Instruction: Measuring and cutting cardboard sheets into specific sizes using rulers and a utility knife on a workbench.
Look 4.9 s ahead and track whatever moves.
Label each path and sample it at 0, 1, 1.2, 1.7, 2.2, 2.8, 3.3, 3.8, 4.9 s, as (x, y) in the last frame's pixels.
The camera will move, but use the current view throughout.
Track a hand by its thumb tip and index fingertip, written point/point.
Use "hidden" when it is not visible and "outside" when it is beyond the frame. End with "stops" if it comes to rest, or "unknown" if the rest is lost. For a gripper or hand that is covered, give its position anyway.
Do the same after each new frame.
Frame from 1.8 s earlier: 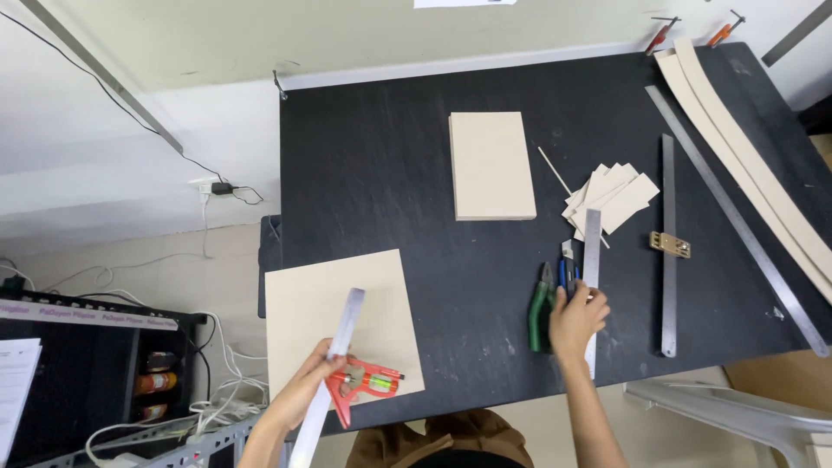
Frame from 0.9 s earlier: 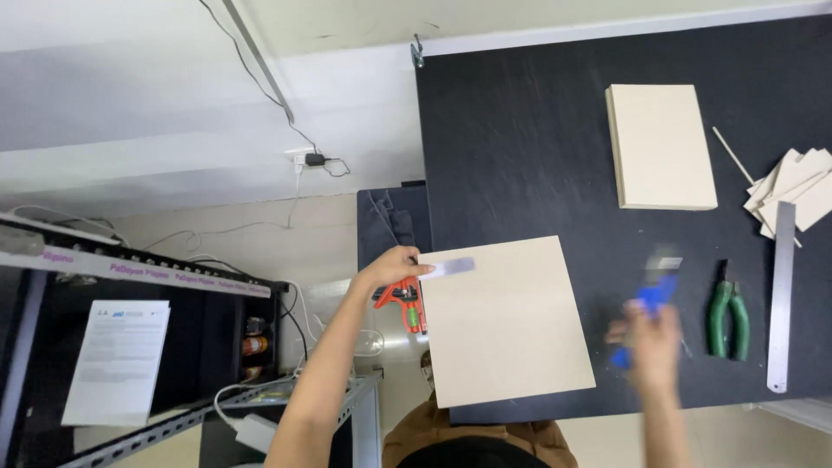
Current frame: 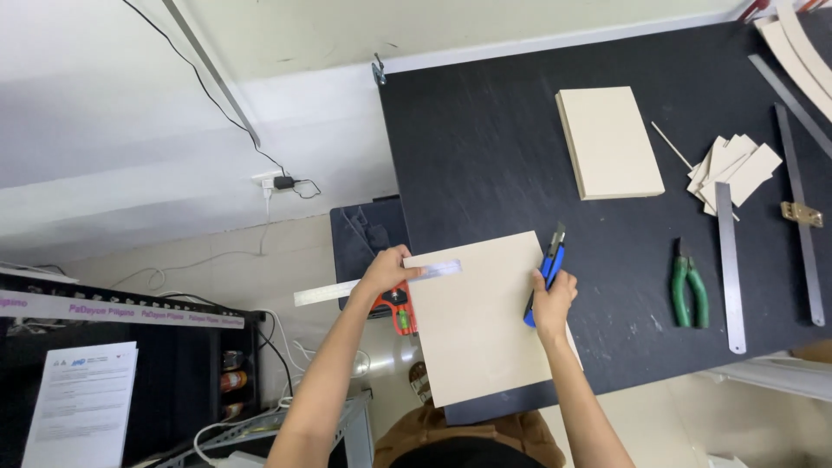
combination square with orange head: (394, 294) (394, 294) (394, 295) (414, 387) (414, 388) (412, 392) (424, 357) (426, 341) (391, 312)
blue utility knife: (547, 273) (471, 293) (501, 316) (511, 313) (502, 383) (529, 403) (600, 339) (601, 307) (549, 264)
large square cardboard sheet: (490, 317) (490, 317) (490, 318) (489, 315) (489, 311) (487, 313) (474, 305) (504, 282) (497, 327)
left hand: (424, 275)/(413, 266) (426, 273)/(413, 265) (425, 274)/(412, 264) (450, 364)/(425, 334) (447, 361)/(424, 326) (444, 362)/(422, 326) (428, 352)/(417, 326) (411, 341)/(404, 341) (426, 294)/(406, 267)
right hand: (537, 273)/(549, 278) (476, 322)/(474, 291) (495, 327)/(502, 297) (503, 341)/(522, 302) (508, 418)/(507, 376) (524, 424)/(530, 386) (570, 336)/(584, 336) (568, 317)/(585, 304) (531, 286)/(545, 280)

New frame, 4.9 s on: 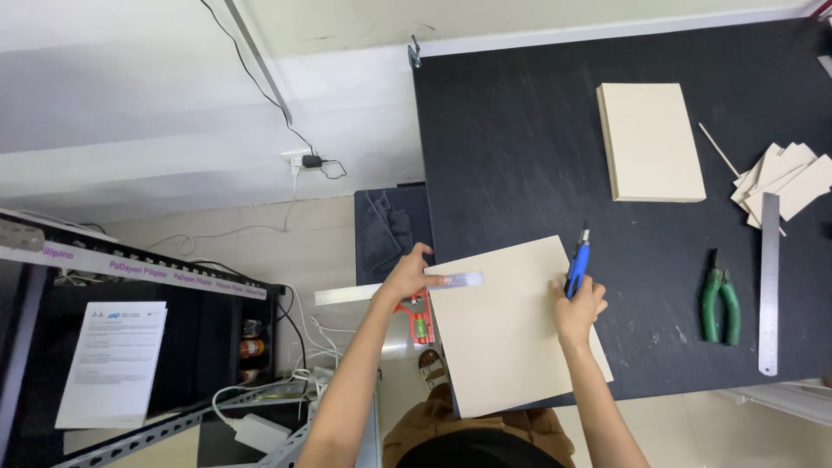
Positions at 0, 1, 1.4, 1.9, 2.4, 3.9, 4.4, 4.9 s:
combination square with orange head: (412, 298) (409, 293) (410, 294) (420, 381) (424, 407) hidden hidden (414, 342)
blue utility knife: (577, 265) (488, 289) (504, 315) (543, 331) (519, 408) (671, 161) (684, 164) (731, 180)
large square cardboard sheet: (516, 324) (510, 323) (511, 324) (503, 319) (501, 312) (501, 134) stops
left hand: (449, 284)/(431, 255) (445, 276)/(435, 265) (446, 276)/(435, 265) (460, 358)/(429, 306) (466, 386)/(435, 333) unknown
right hand: (555, 286)/(570, 281) (494, 322)/(489, 290) (509, 332)/(508, 304) (537, 353)/(552, 322) (521, 442)/(523, 395) (639, 176)/(672, 172) (659, 185)/(692, 179) (687, 183)/(707, 187)

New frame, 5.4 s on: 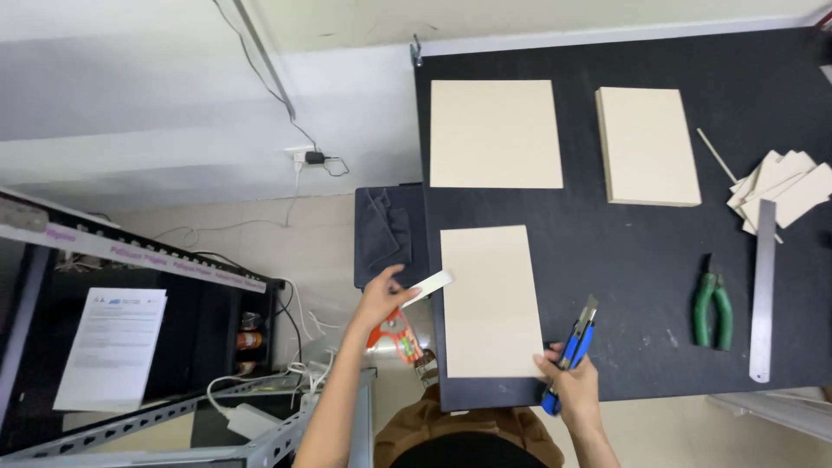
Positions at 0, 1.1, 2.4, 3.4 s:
combination square with orange head: (393, 322) (407, 282) (411, 336) (415, 378)
blue utility knife: (573, 351) (497, 283) (513, 318) (494, 390)
rectangular cardboard sheet: (490, 300) (472, 323) (463, 295) (464, 293)
left hand: (417, 290)/(404, 266) (447, 265)/(425, 228) (449, 315)/(411, 264) (453, 351)/(422, 313)
right hand: (539, 355)/(551, 350) (494, 304)/(507, 274) (493, 344)/(524, 304) (512, 434)/(503, 378)

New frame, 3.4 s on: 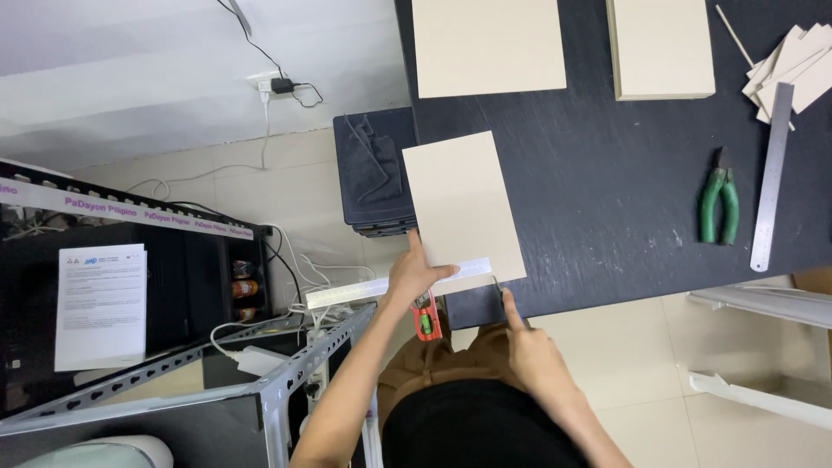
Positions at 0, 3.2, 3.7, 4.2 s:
blue utility knife: (503, 302) (688, 80) (649, 88) (664, 53)
rectangular cardboard sheet: (463, 212) (515, 24) stops
rectangular cardboard sheet: (663, 42) (667, 15) (661, 14) (644, 6)
right hand: (523, 341)/(511, 289) (657, 87)/(687, 90) (625, 94)/(655, 102) (629, 64)/(665, 64)

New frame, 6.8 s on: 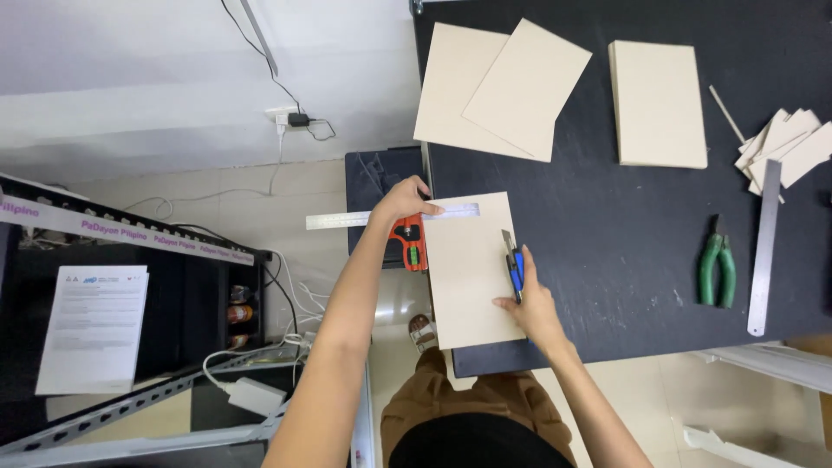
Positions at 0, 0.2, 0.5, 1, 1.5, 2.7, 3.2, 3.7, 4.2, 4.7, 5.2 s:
combination square with orange head: (407, 227) (411, 270) (423, 329) (426, 349) (427, 351) (418, 305) (412, 300) (406, 294) (399, 288) (414, 256) (419, 261)
blue utility knife: (516, 269) (517, 268) (515, 267) (526, 275) (514, 348) (621, 138) (679, 131) (710, 168) (570, 321) (526, 230) (530, 251)
rectangular cardboard sheet: (474, 269) (471, 267) (466, 267) (462, 266) (467, 268) (530, 93) stops
rectangular cardboard sheet: (659, 104) (659, 104) (659, 104) (659, 104) (659, 104) (659, 104) (651, 105) (652, 117) (486, 284) (481, 292) (484, 294)
left hand: (439, 215)/(427, 197) (450, 253)/(428, 219) (460, 306)/(428, 256) (461, 326)/(426, 281) (461, 326)/(425, 284) (408, 298)/(385, 267) unknown
right hand: (494, 300)/(525, 249) (496, 301)/(527, 251) (496, 303)/(526, 253) (519, 288)/(537, 256) (515, 373)/(506, 333) (597, 146)/(611, 144) (647, 145)/(680, 149) (675, 166)/(702, 162) (547, 323)/(553, 320) (514, 240)/(529, 227) (521, 262)/(536, 237)

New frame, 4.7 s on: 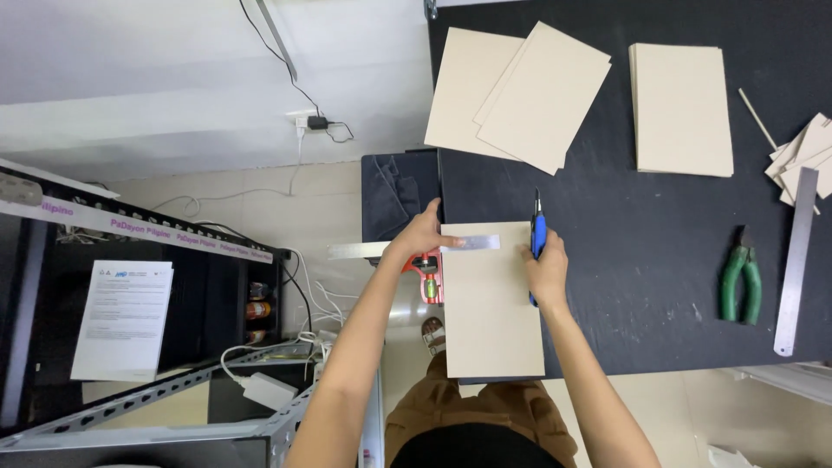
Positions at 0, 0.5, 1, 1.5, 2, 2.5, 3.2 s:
combination square with orange head: (424, 261) (428, 266) (429, 263) (421, 237) (432, 349) stops
blue utility knife: (538, 238) (540, 260) (513, 272) (525, 273) (531, 282) (521, 351) (555, 293)
rectangular cardboard sheet: (491, 299) (494, 301) (492, 298) (483, 271) stops
left hand: (466, 248)/(440, 203) (468, 250)/(440, 208) (467, 248)/(442, 210) (457, 221)/(431, 181) (478, 328)/(443, 272) (471, 326)/(441, 287) (471, 324)/(451, 278)
right hand: (525, 248)/(541, 234) (530, 271)/(547, 246) (508, 294)/(509, 261) (503, 311)/(535, 257) (519, 295)/(541, 261) (526, 387)/(520, 336) (538, 298)/(552, 299)

